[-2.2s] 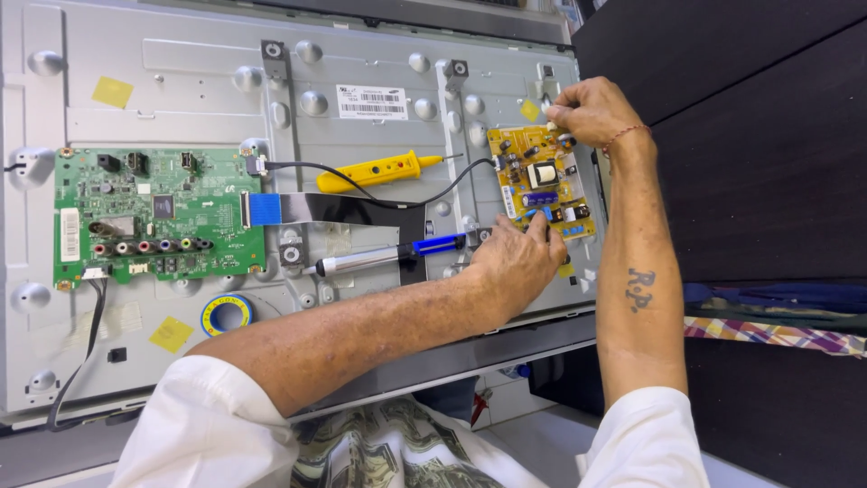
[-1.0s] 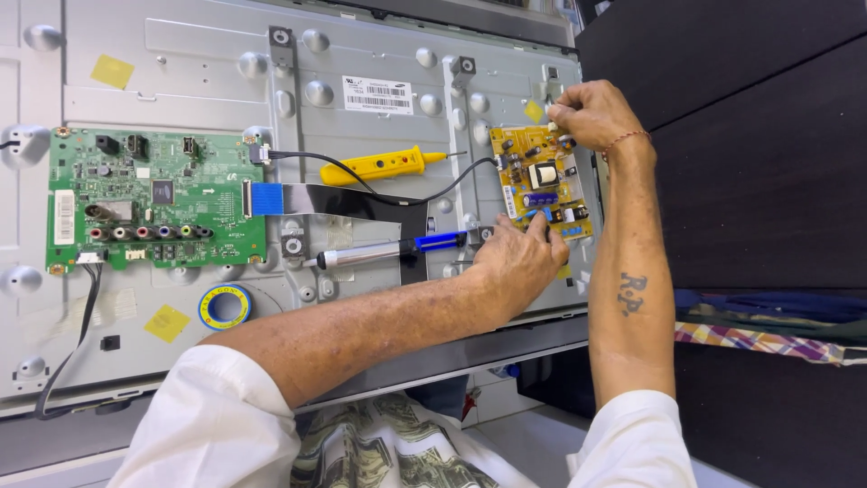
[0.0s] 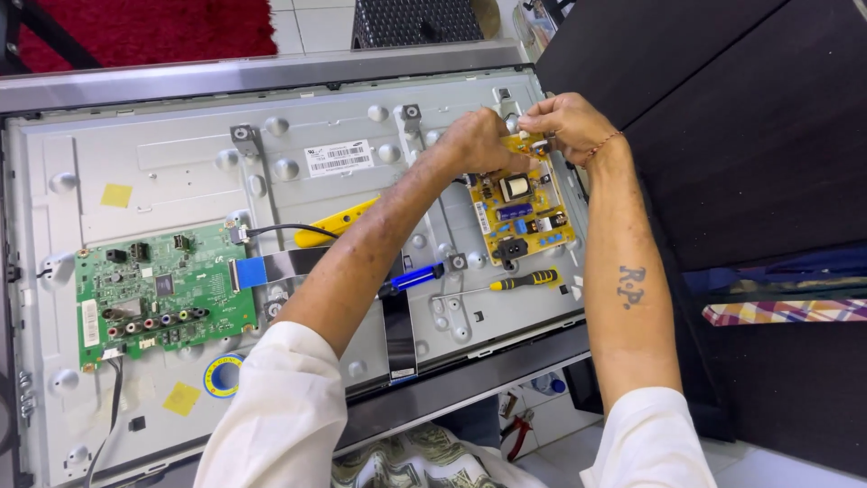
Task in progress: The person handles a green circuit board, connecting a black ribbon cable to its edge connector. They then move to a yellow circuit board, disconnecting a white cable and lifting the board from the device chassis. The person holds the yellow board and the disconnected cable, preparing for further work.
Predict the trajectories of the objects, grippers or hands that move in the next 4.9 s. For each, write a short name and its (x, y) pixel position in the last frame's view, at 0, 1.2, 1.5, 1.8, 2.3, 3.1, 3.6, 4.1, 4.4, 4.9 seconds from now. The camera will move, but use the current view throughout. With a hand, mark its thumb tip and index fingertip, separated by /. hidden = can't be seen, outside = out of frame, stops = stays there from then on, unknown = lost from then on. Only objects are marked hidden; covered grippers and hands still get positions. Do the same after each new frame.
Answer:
yellow circuit board: (519, 198) (513, 197) (513, 198) (511, 201) (509, 203) stops
small white connector with thin wires: (524, 127) (520, 130) (519, 132) (519, 133) (516, 139) (516, 144) stops
left hand: (533, 170)/(511, 147) (519, 155)/(507, 153) (520, 155)/(505, 151) (515, 157)/(509, 149) (515, 157)/(511, 152) (517, 159)/(511, 155) (510, 154)/(511, 154) (506, 151)/(504, 158) (507, 153)/(501, 160) (511, 131)/(509, 141)
right hand: (520, 119)/(523, 121) (515, 128)/(522, 132) (516, 127)/(523, 134) (514, 130)/(523, 137) (525, 137)/(515, 131) (523, 144)/(515, 141) (513, 157)/(513, 139) (513, 159)/(515, 148) stops

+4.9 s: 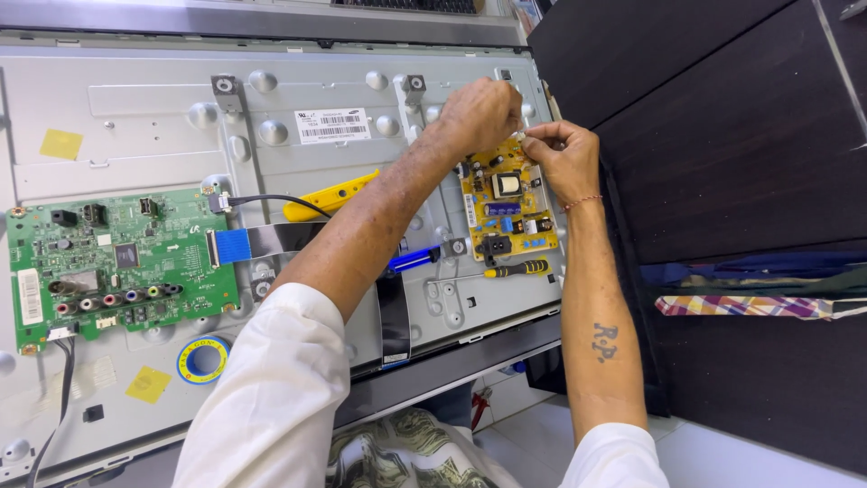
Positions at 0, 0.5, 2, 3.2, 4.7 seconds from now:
yellow circuit board: (507, 197) (507, 197) (507, 197) (507, 197) (504, 223)
left hand: (517, 116)/(514, 126) (524, 131)/(513, 141) (507, 136)/(517, 124) (513, 147)/(519, 122) (411, 133)/(432, 123)
right hand: (523, 142)/(525, 136) (523, 144)/(524, 136) (548, 144)/(543, 143) (523, 144)/(518, 145) (506, 189)/(504, 172)

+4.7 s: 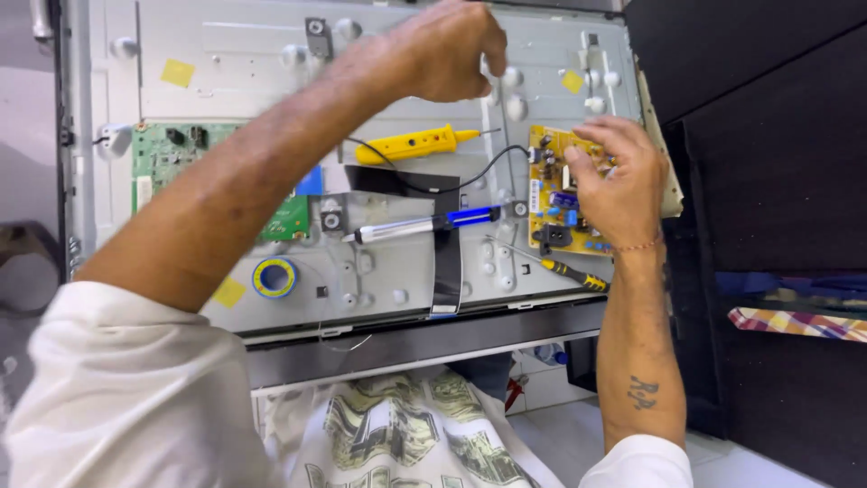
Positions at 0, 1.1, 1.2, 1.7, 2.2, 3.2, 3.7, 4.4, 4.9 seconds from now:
yellow circuit board: (566, 190) (577, 192) (577, 192) (577, 192) (582, 191) (673, 136) (656, 124) (583, 144) (576, 149)
black cable with white plugs: (427, 190) (405, 195) (399, 192) (415, 155) (415, 155) (523, 112) (436, 188) (369, 323) (279, 394)
left hand: (482, 85)/(505, 77) (296, 154)/(289, 119) (297, 153)/(278, 127) (396, 106)/(407, 66) (537, 197)/(545, 172) (517, 115)/(488, 82) (516, 48)/(512, 123) (536, 213)/(560, 182) (531, 221)/(543, 194)
right hand: (575, 150)/(575, 132) (334, 125)/(344, 132) (332, 112)/(336, 121) (659, 204)/(670, 188) (615, 191)/(618, 201) (718, 161)/(711, 162) (704, 125)/(698, 140) (684, 153)/(688, 146) (550, 214)/(611, 155)

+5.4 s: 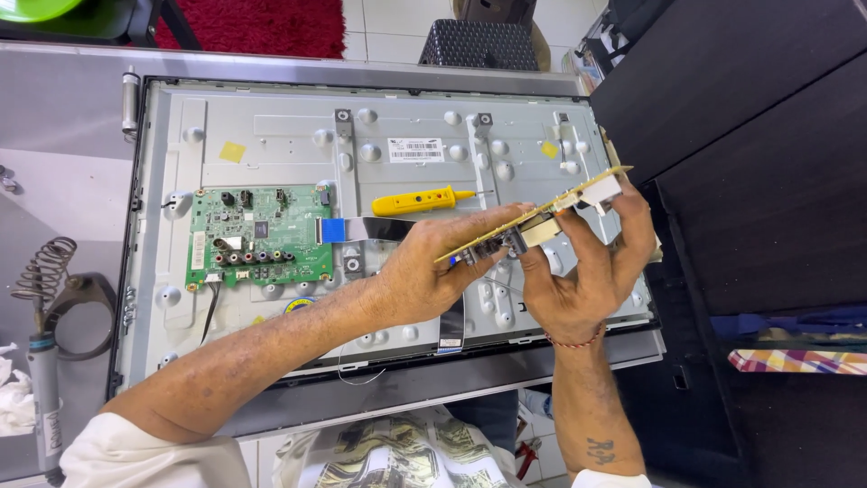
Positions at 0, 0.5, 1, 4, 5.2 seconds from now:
yellow circuit board: (536, 221) (548, 224) (558, 225) (508, 260) (571, 188)
black cable with white plugs: hidden hidden hidden (354, 350) (427, 124)
left hand: (503, 253)/(526, 205) (495, 257)/(524, 213) (481, 258)/(526, 221) (466, 282)/(468, 295) (438, 130)/(431, 149)
right hand: (532, 242)/(563, 210) (536, 253)/(571, 230) (545, 245)/(573, 239) (621, 170)/(596, 134) (613, 172)/(605, 161)

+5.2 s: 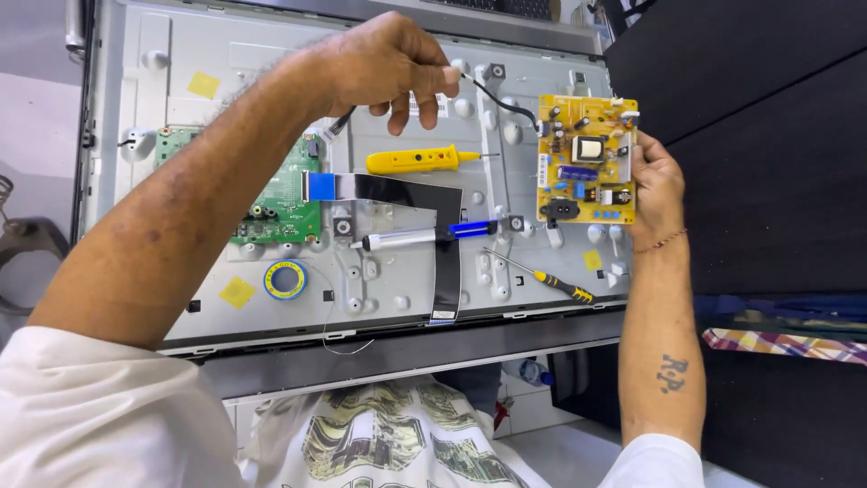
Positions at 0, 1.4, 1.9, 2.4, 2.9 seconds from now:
yellow circuit board: (587, 160) (557, 169) stops
black cable with white plugs: (454, 73) (421, 94) (423, 100) (417, 110) (396, 128)
left hand: (457, 82)/(446, 104) (423, 95)/(412, 115) (423, 99)/(414, 117) (412, 114)/(403, 127) (377, 126)/(392, 129)
right hand: (632, 145)/(625, 131) (589, 158)/(596, 155) (584, 157)/(597, 148) (584, 159)/(594, 151) (581, 162)/(592, 156)

